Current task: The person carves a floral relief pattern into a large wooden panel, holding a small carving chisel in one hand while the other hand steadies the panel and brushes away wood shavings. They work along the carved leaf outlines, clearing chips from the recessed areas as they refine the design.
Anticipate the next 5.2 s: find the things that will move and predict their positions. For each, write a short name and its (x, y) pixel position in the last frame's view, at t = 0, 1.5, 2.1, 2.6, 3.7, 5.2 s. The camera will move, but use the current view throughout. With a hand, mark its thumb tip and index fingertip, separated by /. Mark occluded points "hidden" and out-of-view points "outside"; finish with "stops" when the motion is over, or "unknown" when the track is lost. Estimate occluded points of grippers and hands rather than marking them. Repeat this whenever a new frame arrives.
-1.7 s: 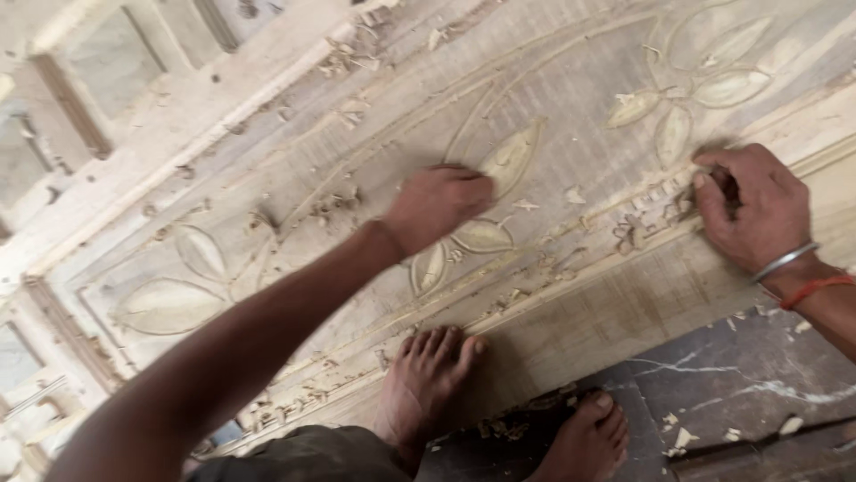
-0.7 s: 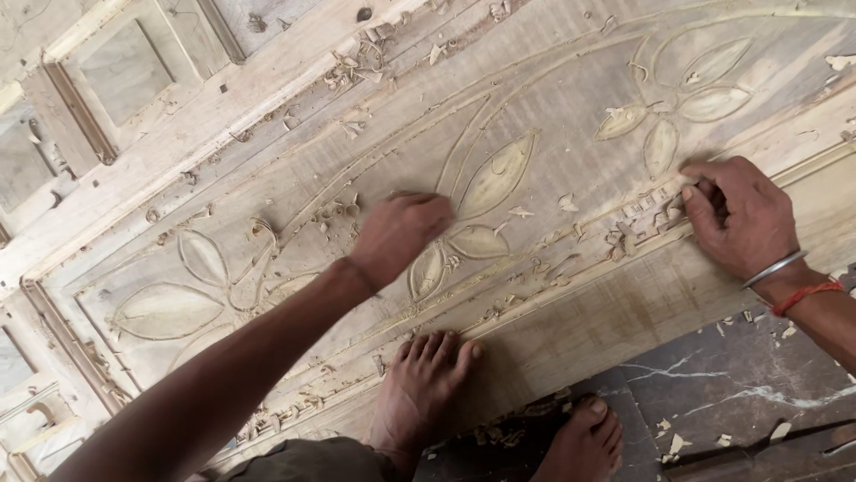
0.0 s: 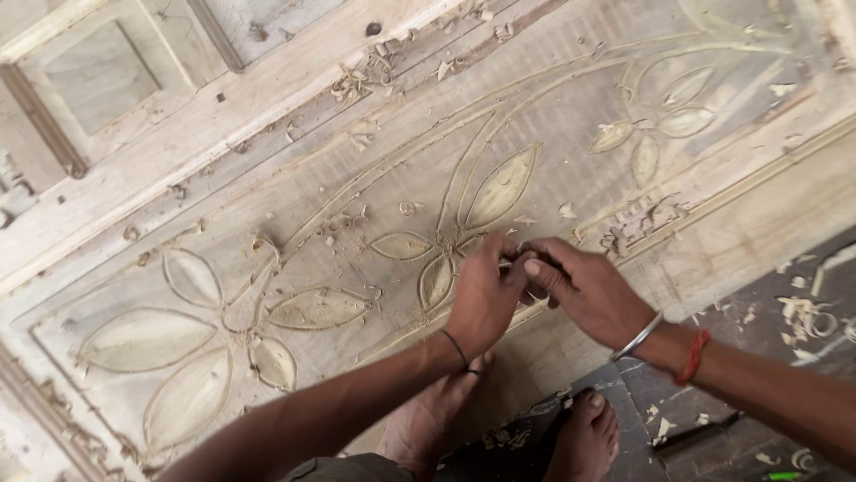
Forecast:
small folded piece of sandpaper: (519, 262) (628, 114) (498, 130) (486, 139) (541, 153) (541, 152)
left hand: (520, 248)/(511, 253) (400, 243)/(414, 202) (402, 349)/(398, 314) (472, 248)/(422, 226) (461, 241)/(414, 232) (460, 235)/(411, 230)
right hand: (535, 271)/(527, 255) (653, 121)/(635, 109) (490, 144)/(477, 137) (496, 138)/(480, 133) (558, 153)/(543, 148) (549, 150)/(529, 152)

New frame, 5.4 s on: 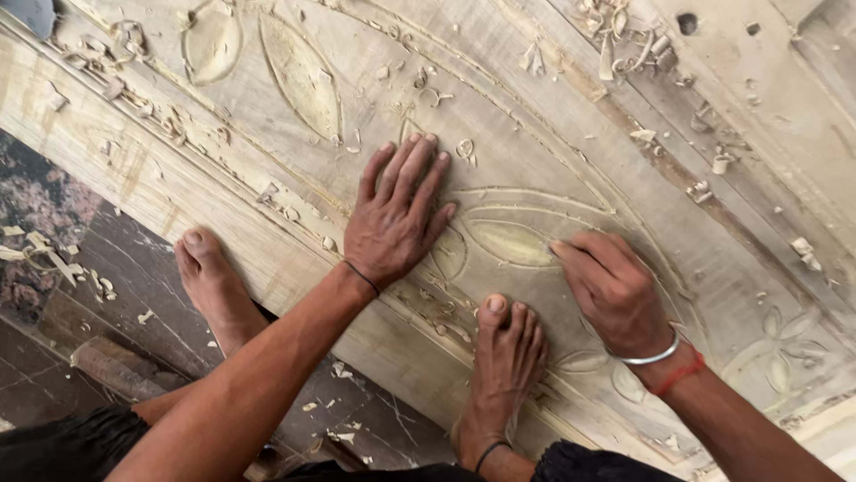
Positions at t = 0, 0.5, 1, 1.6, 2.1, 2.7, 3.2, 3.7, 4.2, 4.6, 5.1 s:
small folded piece of sandpaper: (551, 248) (542, 238) (564, 255) (561, 253) (550, 241) (547, 230) (565, 245) (556, 244) (530, 227) (512, 219) (537, 232)
right hand: (569, 266)/(560, 248) (564, 262)/(561, 250) (569, 258)/(561, 242) (567, 258)/(560, 242) (567, 257)/(563, 244) (564, 247)/(561, 234) (568, 249)/(567, 239) (555, 247)/(556, 241) (550, 239)/(546, 232) (538, 234)/(531, 228) (534, 232)/(529, 226)

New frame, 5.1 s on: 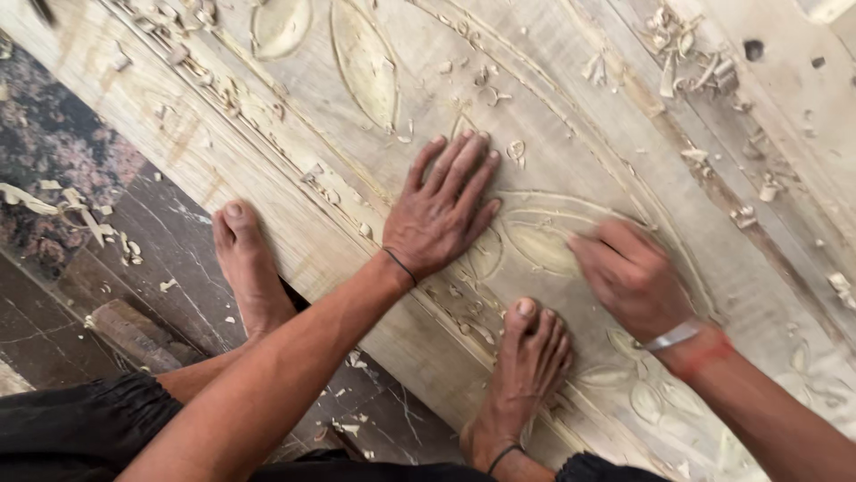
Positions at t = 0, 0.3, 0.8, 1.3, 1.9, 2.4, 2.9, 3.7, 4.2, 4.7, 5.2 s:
small folded piece of sandpaper: (570, 242) (573, 244) (533, 230) (553, 236) (551, 234) (508, 226) (529, 229) (520, 228) (508, 224) (530, 229) (513, 228)
right hand: (567, 242)/(562, 235) (568, 243)/(564, 236) (561, 249)/(551, 239) (554, 239)/(544, 229) (552, 244)/(542, 234) (544, 239)/(522, 227) (541, 237)/(521, 224) (546, 245)/(521, 225) (547, 243)/(518, 226) (543, 237)/(519, 220) (553, 245)/(527, 229)

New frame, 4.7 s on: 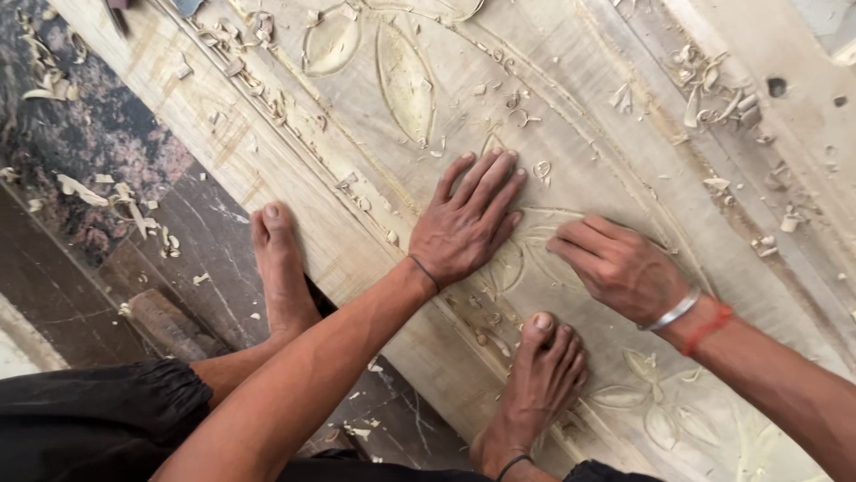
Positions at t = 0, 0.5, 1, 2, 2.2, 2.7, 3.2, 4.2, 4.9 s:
small folded piece of sandpaper: (550, 246) (533, 244) (570, 267) (589, 260) (566, 242) (603, 267) (620, 289) (569, 239) (536, 234)
right hand: (562, 255)/(540, 237) (572, 263)/(547, 246) (587, 279)/(571, 260) (596, 267)/(581, 251) (592, 258)/(580, 246) (617, 278)/(607, 267) (636, 307)/(629, 291) (587, 256)/(587, 255) (558, 241)/(556, 242)

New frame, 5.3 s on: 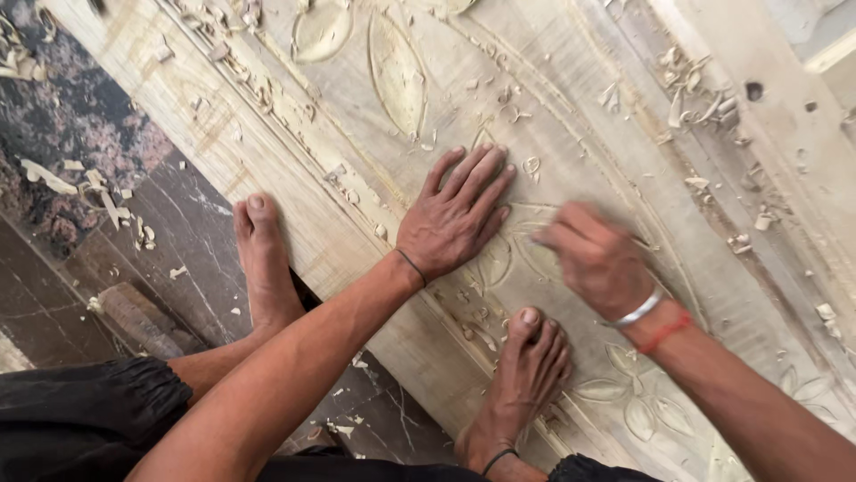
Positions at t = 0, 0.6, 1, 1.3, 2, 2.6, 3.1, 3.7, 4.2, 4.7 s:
small folded piece of sandpaper: (535, 237) (539, 239) (537, 248) (531, 240) (525, 241) (550, 245) (573, 263) (564, 249) (594, 279) (577, 258)
right hand: (538, 236)/(544, 240) (543, 243)/(547, 245) (546, 254)/(532, 247) (554, 265)/(533, 242) (562, 269)/(542, 243) (576, 272)/(555, 247) (585, 277)/(565, 254) (589, 283)/(576, 264) (596, 288)/(585, 266) (597, 293)/(591, 272)

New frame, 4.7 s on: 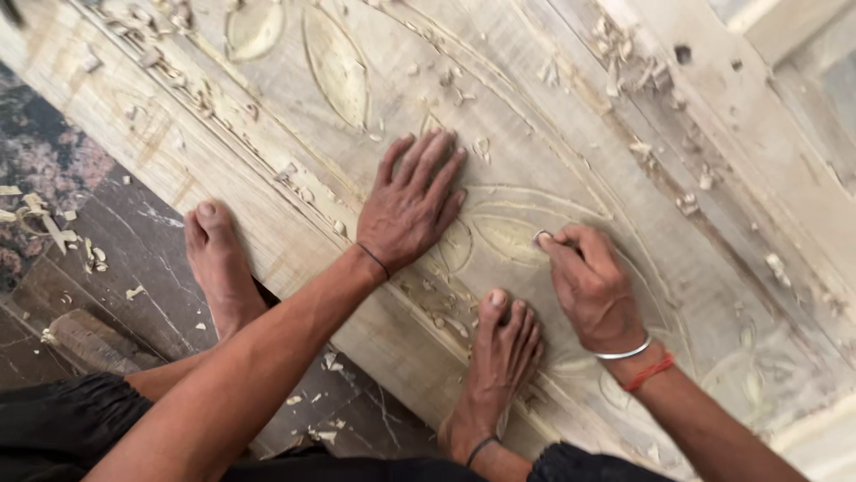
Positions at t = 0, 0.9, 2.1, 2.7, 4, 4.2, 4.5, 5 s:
small folded piece of sandpaper: (542, 237) (547, 247) (540, 257) (543, 264) (490, 235) (509, 248) (511, 250) (475, 223)
right hand: (564, 270)/(555, 250) (566, 274)/(552, 254) (543, 254)/(547, 254) (536, 263)/(547, 258) (501, 245)/(512, 244) (505, 245)/(513, 245) (500, 240)/(508, 242) (479, 230)/(490, 230)

